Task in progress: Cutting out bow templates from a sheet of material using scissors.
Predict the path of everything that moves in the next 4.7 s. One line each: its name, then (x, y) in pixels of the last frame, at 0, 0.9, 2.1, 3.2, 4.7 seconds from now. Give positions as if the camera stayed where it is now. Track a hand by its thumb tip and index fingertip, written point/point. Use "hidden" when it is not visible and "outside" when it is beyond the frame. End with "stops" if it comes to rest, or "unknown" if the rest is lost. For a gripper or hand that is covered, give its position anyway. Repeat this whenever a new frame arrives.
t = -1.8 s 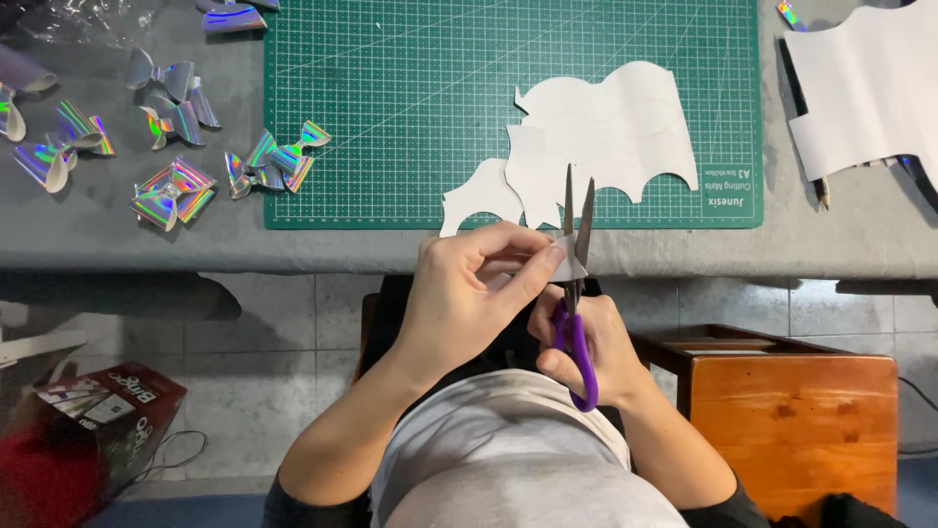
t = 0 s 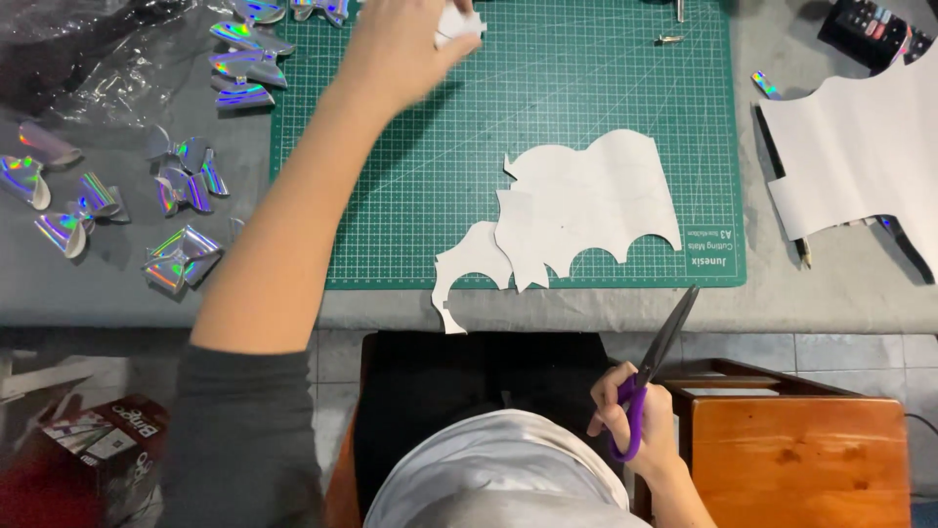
purple-handled scissors: (642, 378) (646, 312) (588, 352) (573, 354) (573, 359)
white bow piece with notched ends: (525, 238) (581, 259) (522, 257) (519, 274) (519, 280)
right hand: (603, 406)/(608, 403) (588, 331)/(585, 314) (564, 405)/(559, 368) (534, 423)/(553, 384) (535, 426)/(554, 388)

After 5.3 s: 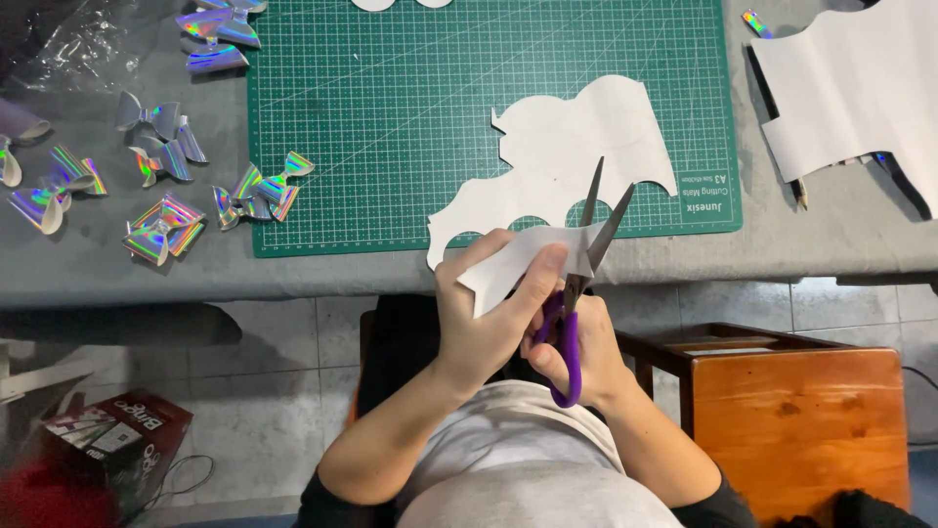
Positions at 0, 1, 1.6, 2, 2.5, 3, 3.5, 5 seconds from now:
purple-handled scissors: (573, 290) (572, 294) (566, 360) (617, 307) (605, 284) (539, 320) (544, 317) (558, 320)
white bow piece with notched ends: (525, 261) (523, 264) (520, 330) (518, 305) (529, 227) (521, 212) (530, 214) (542, 227)
left hand: (556, 257)/(548, 266) (553, 256)/(546, 271) (544, 324)/(539, 326) (537, 327)/(531, 319) (522, 277)/(528, 271) (520, 261)/(521, 263) (527, 265)/(530, 263) (536, 281)/(540, 277)
right hand: (534, 359)/(539, 333) (523, 348)/(529, 326) (528, 398)/(551, 401) (560, 327)/(566, 322) (559, 318)/(560, 313) (511, 381)/(527, 354) (520, 378)/(524, 346) (531, 385)/(547, 356)

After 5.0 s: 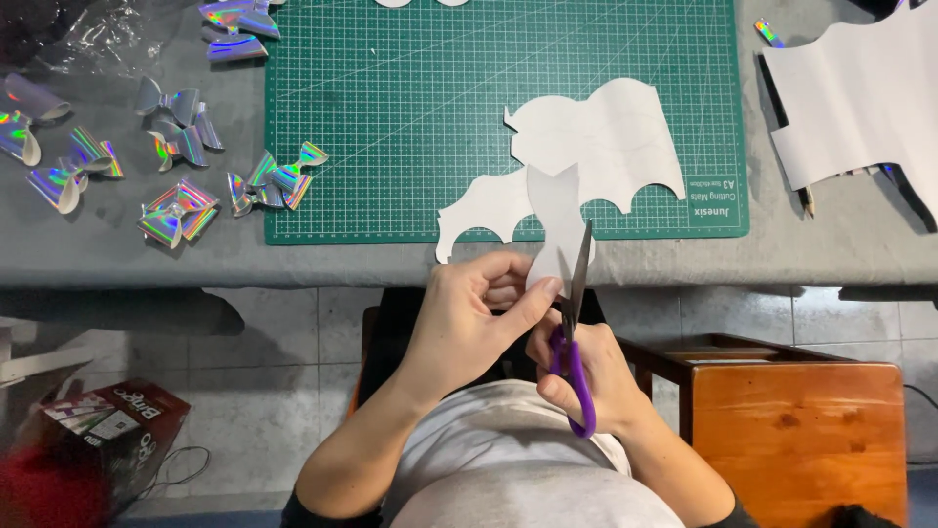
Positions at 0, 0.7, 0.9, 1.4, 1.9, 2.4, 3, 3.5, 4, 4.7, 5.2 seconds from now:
white bow piece with notched ends: (558, 233) (560, 242) (560, 239) (561, 243) (562, 248) (560, 251) (567, 264) (571, 263) (561, 270) (554, 272) (562, 277)
right hand: (542, 389)/(555, 362) (547, 388)/(551, 355) (550, 387)/(565, 359) (554, 396)/(575, 365) (556, 397)/(575, 363) (556, 395)/(576, 361) (557, 392)/(578, 356) (557, 390)/(581, 359) (535, 384)/(553, 355) (532, 378)/(558, 359) (536, 377)/(553, 351)

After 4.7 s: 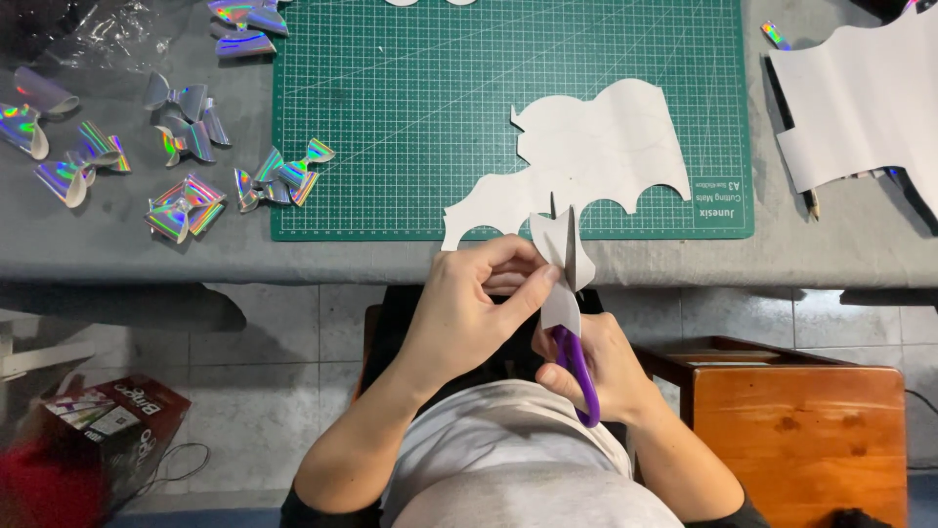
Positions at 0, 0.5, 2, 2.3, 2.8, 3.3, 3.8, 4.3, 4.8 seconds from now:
white bow piece with notched ends: (560, 271) (568, 276) (575, 279) (574, 280) (572, 284) (564, 285) (565, 297) (560, 299) (560, 307)
right hand: (536, 377)/(562, 359) (541, 376)/(558, 350) (549, 377)/(547, 348) (547, 378)/(549, 351) (551, 376)/(561, 353) (541, 374)/(561, 362) (548, 379)/(554, 354) (546, 384)/(565, 360) (554, 384)/(568, 358)

